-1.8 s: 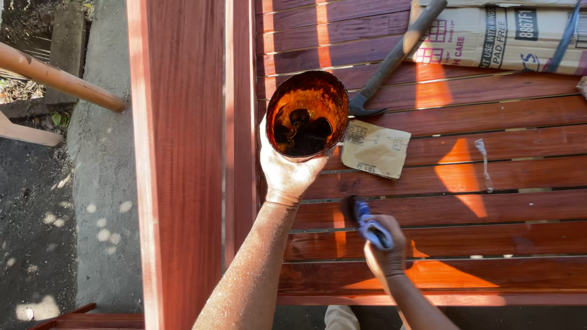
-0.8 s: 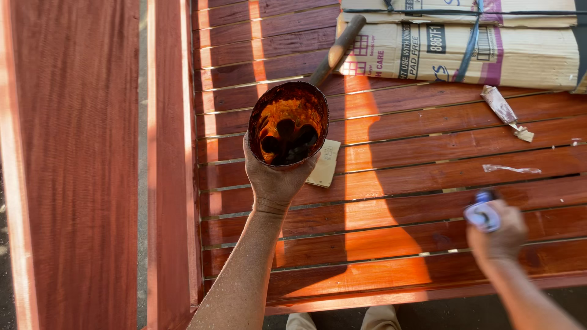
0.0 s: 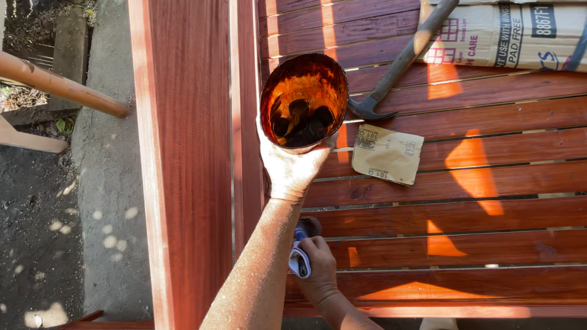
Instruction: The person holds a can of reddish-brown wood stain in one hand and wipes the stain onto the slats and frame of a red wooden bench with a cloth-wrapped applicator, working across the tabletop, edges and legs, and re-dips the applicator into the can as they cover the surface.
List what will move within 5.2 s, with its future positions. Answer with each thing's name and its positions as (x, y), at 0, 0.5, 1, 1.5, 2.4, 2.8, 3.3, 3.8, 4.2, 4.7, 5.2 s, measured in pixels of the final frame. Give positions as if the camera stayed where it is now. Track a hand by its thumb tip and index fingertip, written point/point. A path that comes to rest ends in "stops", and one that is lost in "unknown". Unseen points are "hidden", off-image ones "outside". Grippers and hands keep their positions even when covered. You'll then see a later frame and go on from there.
cut plastic container of wood stain: (304, 102) (299, 103) (296, 112) (309, 114) (483, 83) (492, 88) (418, 75) (325, 78) (317, 75) (314, 82) (318, 81)
cloth-wrapped paintbrush: (302, 248) (304, 237) (294, 266) (329, 248) (570, 236) outside (504, 219) (306, 242) (288, 252) (289, 265) (374, 203)
left hand: (337, 132)/(292, 100) (328, 134)/(292, 105) (260, 129)/(295, 105) (341, 140)/(295, 109) (510, 119)/(459, 73) (517, 122)/(466, 75) (445, 106)/(395, 63) (354, 107)/(301, 72) (346, 107)/(302, 69) (278, 90)/(307, 79) (328, 101)/(307, 72)
right hand: (290, 256)/(298, 248) (286, 235)/(294, 229) (283, 269)/(288, 258) (327, 261)/(327, 248) (563, 241)/(573, 234) outside (492, 224)/(501, 219) (299, 252)/(302, 240) (282, 262)/(286, 245) (284, 272)/(287, 257) (372, 202)/(380, 196)

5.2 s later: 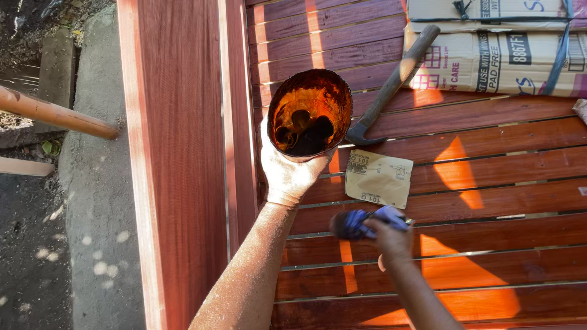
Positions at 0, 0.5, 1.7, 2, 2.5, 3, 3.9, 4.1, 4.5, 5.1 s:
cut plastic container of wood stain: (309, 115) (300, 111) (367, 118) (358, 116) (316, 109) (339, 101) outside outside outside outside
cloth-wrapped paintbrush: (369, 223) (326, 228) (553, 195) (516, 207) (291, 250) (315, 236) outside outside outside (504, 243)
thin clear plastic scrap: (582, 191) (582, 191) (582, 191) (574, 191) (328, 205) (325, 191) stops
left hand: (320, 136)/(299, 105) (326, 142)/(278, 105) (396, 147)/(342, 106) (385, 147)/(331, 104) (345, 140)/(299, 102) (369, 128)/(323, 94) outside outside outside outside
right hand: (367, 221)/(374, 215) (316, 231)/(326, 227) (542, 191)/(563, 194) (519, 188)/(522, 202) (282, 259)/(289, 246) (309, 244)/(312, 236) outside outside outside (496, 245)/(501, 242)

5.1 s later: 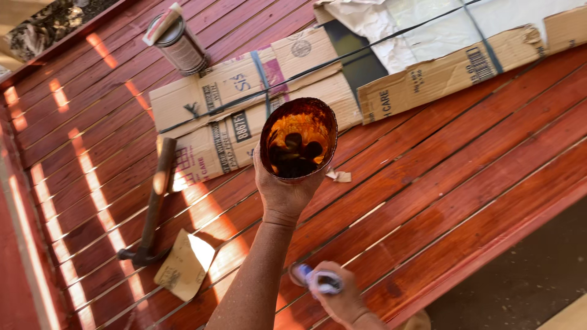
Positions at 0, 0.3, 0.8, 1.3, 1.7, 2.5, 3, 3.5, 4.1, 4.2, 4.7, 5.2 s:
cut plastic container of wood stain: (298, 139) (354, 114) (412, 82) (395, 96) (339, 138) (414, 104) (476, 83) (468, 97) (413, 133) (404, 138) (418, 117) (508, 48)
cloth-wrapped paintbrush: (315, 278) (405, 219) (535, 134) (422, 215) (334, 280) (450, 217) (538, 158) (504, 184) (354, 295) (332, 305) (369, 265) (483, 189)
left hand: (329, 161)/(282, 132) (387, 137)/(340, 108) (436, 105)/(394, 75) (419, 122)/(372, 89) (367, 160)/(320, 128) (439, 128)/(396, 95) (497, 107)/(457, 69) (491, 124)/(443, 85) (432, 165)/(387, 119) (424, 169)/(381, 123) (436, 145)/(398, 102) (523, 75)/(486, 33)
right hand: (309, 282)/(312, 278) (401, 226)/(406, 216) (529, 134)/(540, 132) (416, 223)/(419, 213) (332, 292)/(331, 284) (447, 223)/(452, 215) (532, 162)/(543, 154) (496, 190)/(501, 182) (345, 309)/(347, 300) (324, 318)/(326, 310) (368, 273)/(372, 265) (480, 194)/(483, 187)

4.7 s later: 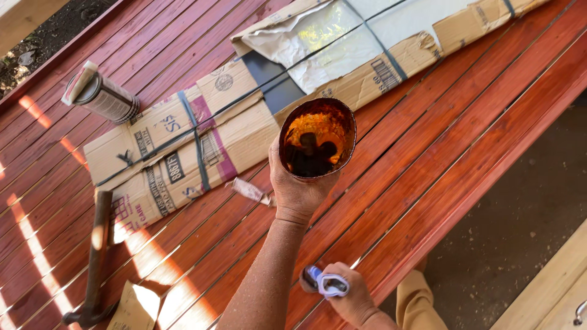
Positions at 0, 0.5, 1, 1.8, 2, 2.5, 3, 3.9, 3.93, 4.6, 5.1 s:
cut plastic container of wood stain: (316, 139) (392, 62) (430, 40) (441, 49) (452, 58) (458, 49) (490, 5) outside outside outside outside
cloth-wrapped paintbrush: (323, 281) (419, 187) (510, 102) (437, 170) (431, 179) (403, 183) (500, 84) (507, 94) (502, 100) (487, 126) (577, 40)
left hand: (339, 162)/(294, 129) (411, 83)/(369, 52) (446, 57)/(412, 24) (459, 69)/(418, 35) (466, 82)/(428, 42) (471, 77)/(438, 30) (505, 24)/outside outside outside outside outside
right hand: (323, 289)/(324, 281) (417, 193)/(418, 185) (505, 106)/(513, 96) (431, 175)/(435, 170) (425, 186)/(429, 179) (398, 191)/(399, 182) (494, 89)/(500, 80) (504, 103)/(507, 93) (498, 109)/(501, 100) (486, 134)/(488, 127) (570, 46)/(574, 36)

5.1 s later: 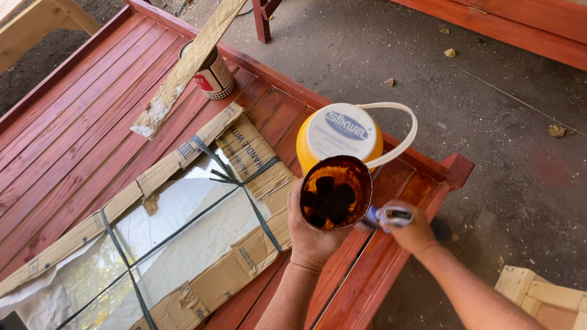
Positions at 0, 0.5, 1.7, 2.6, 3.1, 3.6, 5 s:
cut plastic container of wood stain: (336, 193) (327, 202) (364, 266) (413, 255) (430, 226) (379, 187) (388, 161)
cloth-wrapped paintbrush: (385, 217) (395, 184) outside (461, 320) (551, 232) (487, 219) (448, 205)
left hand: (354, 213)/(313, 177) (349, 216)/(311, 180) (376, 289)/(345, 236) (425, 296)/(409, 241) (446, 252)/(418, 201) (396, 209)/(373, 177) (402, 186)/(382, 149)
right hand: (381, 223)/(382, 213) (393, 187)/(393, 180) outside outside/(445, 323) (552, 245)/(573, 235) (493, 223)/(502, 221) (439, 212)/(449, 212)

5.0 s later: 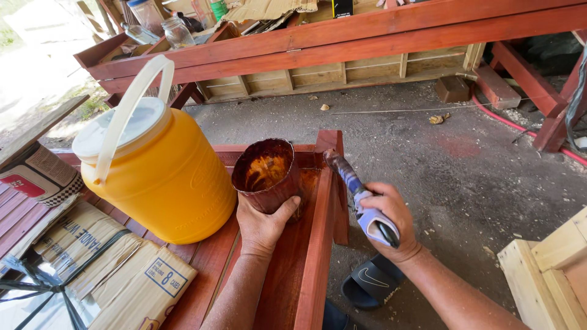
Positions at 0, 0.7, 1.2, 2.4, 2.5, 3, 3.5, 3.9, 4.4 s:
cloth-wrapped paintbrush: (360, 196) (368, 205) (363, 211) (364, 205) (365, 207) (371, 207) (375, 225) (376, 217) (375, 219)
right hand: (361, 211)/(364, 200) (368, 224)/(372, 214) (360, 217)/(359, 207) (360, 220)/(371, 212) (360, 226)/(371, 217) (366, 217)/(376, 207) (367, 234)/(376, 227) (373, 224)/(381, 218) (369, 224)/(378, 215)

